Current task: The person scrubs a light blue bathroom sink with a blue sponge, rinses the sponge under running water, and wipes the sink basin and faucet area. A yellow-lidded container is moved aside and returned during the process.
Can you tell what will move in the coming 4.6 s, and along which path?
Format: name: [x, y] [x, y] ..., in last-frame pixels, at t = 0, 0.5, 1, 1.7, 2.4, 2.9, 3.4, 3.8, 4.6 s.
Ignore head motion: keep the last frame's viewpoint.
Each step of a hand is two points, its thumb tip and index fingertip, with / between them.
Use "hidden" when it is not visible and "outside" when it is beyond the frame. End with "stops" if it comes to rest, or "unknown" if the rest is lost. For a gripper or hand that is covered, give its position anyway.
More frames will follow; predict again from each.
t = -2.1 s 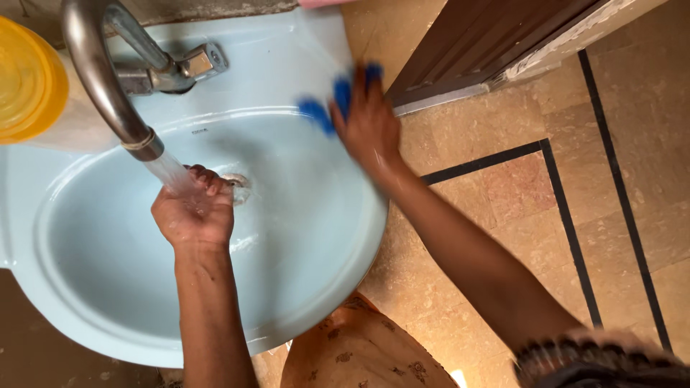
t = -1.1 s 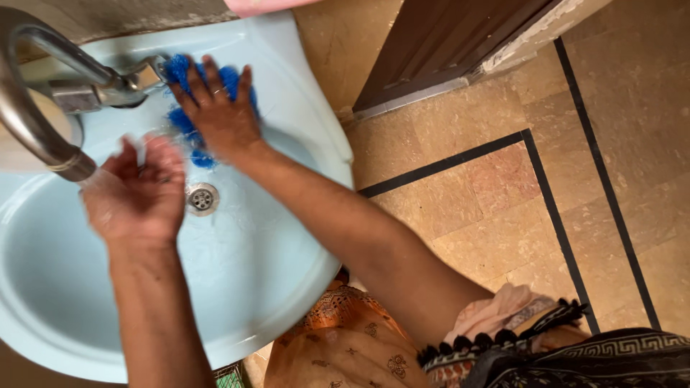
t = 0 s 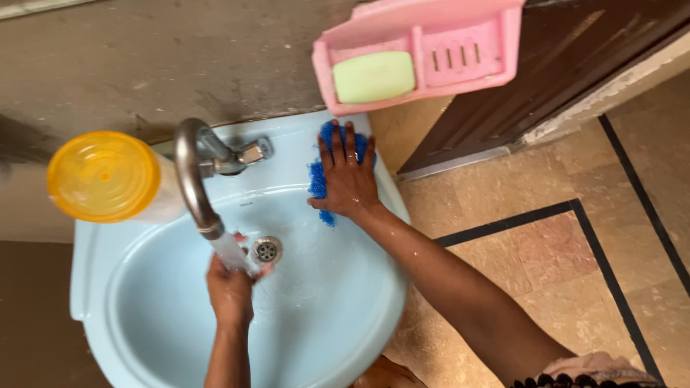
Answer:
blue scrubbing sponge: [336, 167] [263, 169] [269, 239] [254, 323] [262, 344] [386, 233] [311, 340] [280, 367] [355, 150]
left hand: [249, 265]/[242, 238] [280, 295]/[255, 278] [293, 295]/[276, 271] [186, 304]/[197, 297] [217, 333]/[228, 335] [217, 336]/[228, 333] [214, 334]/[226, 333] [208, 340]/[220, 338] [203, 339]/[216, 336]
right hand: [314, 204]/[324, 135] [235, 184]/[260, 142] [256, 272]/[252, 238] [233, 362]/[235, 327] [246, 375]/[249, 344] [386, 270]/[378, 253] [284, 364]/[283, 345] outside/[270, 367] [341, 185]/[336, 141]

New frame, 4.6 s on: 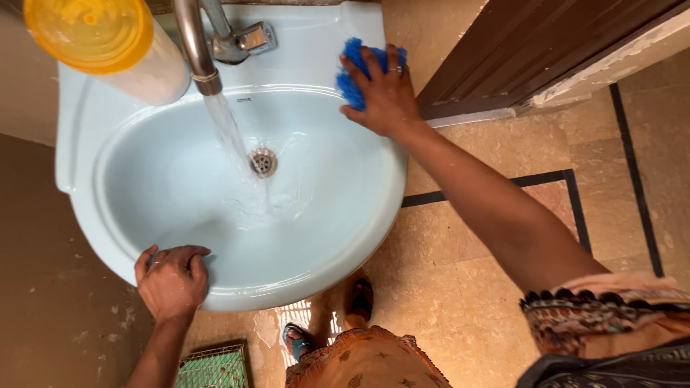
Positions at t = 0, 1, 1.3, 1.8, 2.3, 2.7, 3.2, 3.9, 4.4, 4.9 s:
blue scrubbing sponge: [364, 73] [285, 163] [294, 154] [244, 233] [229, 182] [295, 152] [197, 203] [223, 211] [280, 199] [332, 154]
left hand: [191, 255]/[205, 255] [193, 231]/[184, 208] [165, 220]/[168, 200] [142, 201]/[135, 173] [150, 213]/[154, 191] [149, 211]/[154, 191] [161, 201]/[157, 185] [293, 135]/[295, 136] [271, 139]/[262, 149] [182, 241]/[185, 221]
right hand: [346, 113]/[345, 60] [265, 191]/[269, 160] [269, 172]/[280, 142] [234, 267]/[230, 237] [211, 208]/[214, 178] [273, 182]/[282, 152] [180, 238]/[180, 202] [232, 232]/[234, 200] [244, 228]/[241, 197] [313, 184]/[307, 157]

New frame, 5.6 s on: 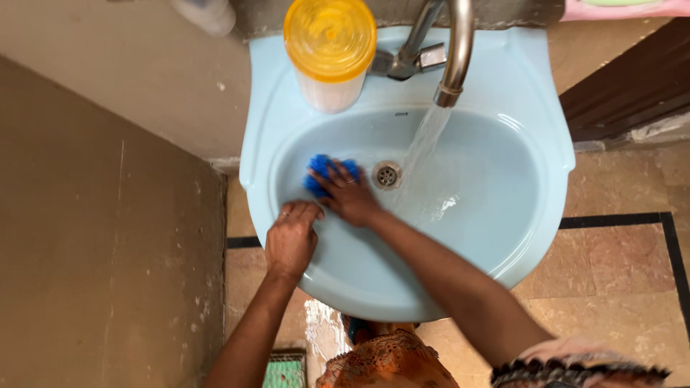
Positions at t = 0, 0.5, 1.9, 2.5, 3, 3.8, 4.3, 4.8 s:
blue scrubbing sponge: [329, 176] [386, 171] [351, 145] [355, 180] [380, 184] [434, 183] [481, 118] [461, 66]
left hand: [301, 226]/[316, 215] [305, 223]/[313, 224] [298, 225]/[307, 231] [298, 223]/[304, 228] [297, 224]/[302, 226] [319, 228]/[315, 205] [399, 215]/[356, 192] [409, 199]/[368, 171]
right hand: [324, 202]/[317, 176] [368, 184]/[376, 162] [309, 167]/[323, 132] [326, 206]/[342, 175] [358, 210]/[372, 176] [428, 214]/[426, 190] [466, 142]/[476, 116] [440, 94]/[458, 62]

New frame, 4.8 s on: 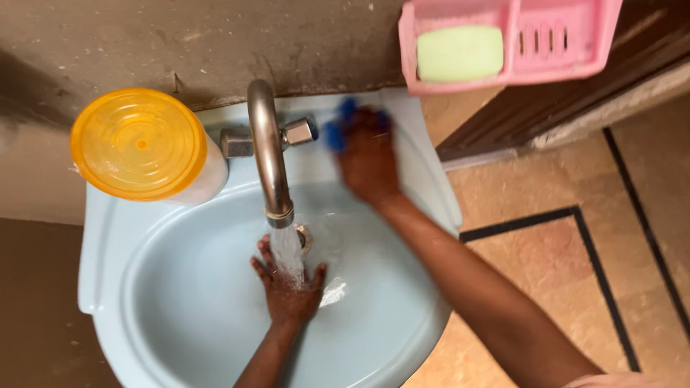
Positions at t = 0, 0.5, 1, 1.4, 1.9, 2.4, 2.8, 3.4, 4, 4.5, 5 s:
blue scrubbing sponge: [351, 124] [440, 211] [353, 190] [331, 207] [303, 227] [299, 244] [281, 273] [285, 269] stops
round yellow lid: [139, 143] [139, 143] [139, 143] [139, 143] [139, 143] [139, 143] [133, 141] [139, 161] [318, 329] [395, 222] [394, 148]
translucent plastic container of powder: [196, 179] [196, 179] [196, 179] [196, 179] [196, 179] [196, 179] [197, 179] [202, 200] [353, 326] [396, 243] [386, 187]
left hand: [323, 264]/[276, 238] [311, 261]/[269, 235] [293, 239]/[299, 231] [299, 200]/[311, 215] [235, 316]/[239, 285] [209, 212]/[68, 178] [210, 162]/[48, 94] [194, 204]/[107, 118] outside/[333, 277] [431, 263]/[420, 179] [423, 195]/[387, 99]
right hand: [332, 157]/[346, 123] [419, 231]/[440, 193] [319, 216]/[336, 178] [273, 272]/[282, 239] [273, 253]/[290, 219] [285, 278]/[288, 243] [276, 306]/[272, 273] [299, 272]/[302, 276] [365, 365]/[353, 272] [382, 253]/[411, 192] [372, 211]/[420, 137]

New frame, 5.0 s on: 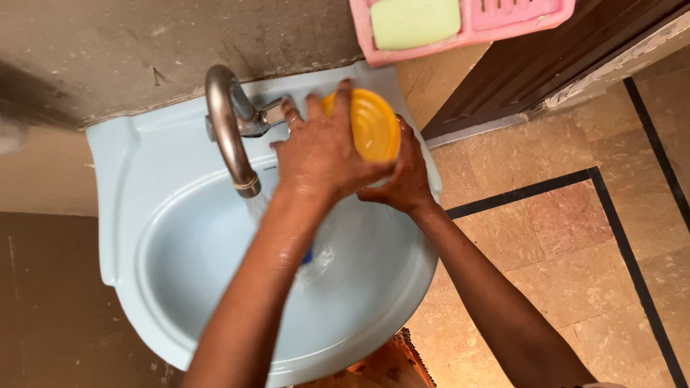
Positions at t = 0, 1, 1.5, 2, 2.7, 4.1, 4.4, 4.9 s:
round yellow lid: [359, 127] [353, 121] [373, 69] [104, 195] [186, 161] stops
translucent plastic container of powder: [369, 167] [373, 156] [375, 145] [356, 118] [355, 116] [358, 110] [368, 114] [352, 120]
left hand: [392, 172]/[347, 78] [403, 129]/[330, 81] [411, 121]/outside [132, 210]/[56, 180] [225, 186]/[144, 156] [354, 132]/[359, 122] [339, 117]/[343, 105] [350, 190]/[342, 197]
right hand: [352, 192]/[393, 113] [350, 173]/[389, 101] [348, 175]/[387, 107] [348, 167]/[388, 101] [346, 170]/[382, 106] [348, 166]/[389, 109] [343, 173]/[390, 110] [347, 178]/[397, 105]

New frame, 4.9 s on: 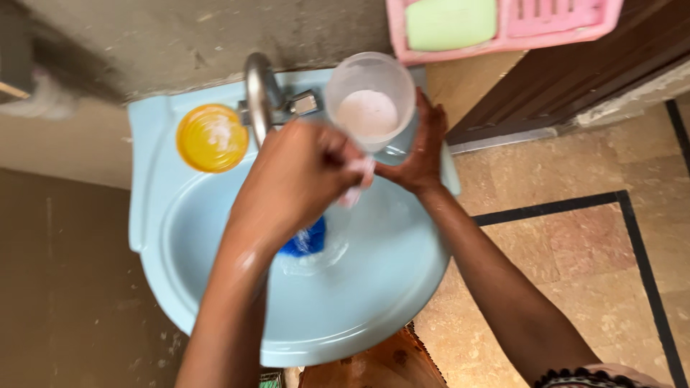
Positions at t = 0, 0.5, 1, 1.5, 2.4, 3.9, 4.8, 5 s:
round yellow lid: [212, 138] [212, 138] [198, 160] [378, 168] [360, 85] [363, 93] [384, 86] [385, 88]
translucent plastic container of powder: [370, 102] [307, 114] stops
left hand: [361, 170]/[352, 177] [226, 259]/[227, 256] [235, 271]/[235, 272] [241, 279]/[240, 280] [254, 272]/[251, 274] [271, 255]/[270, 257] [267, 258]/[265, 263] [264, 259]/[262, 262]
right hand: [360, 164]/[417, 95] [210, 252]/[188, 223] [201, 194]/[192, 180] [372, 154]/[413, 118] [314, 97]/[367, 19] [320, 109]/[337, 57] [330, 106]/[404, 36] [343, 117]/[383, 27]

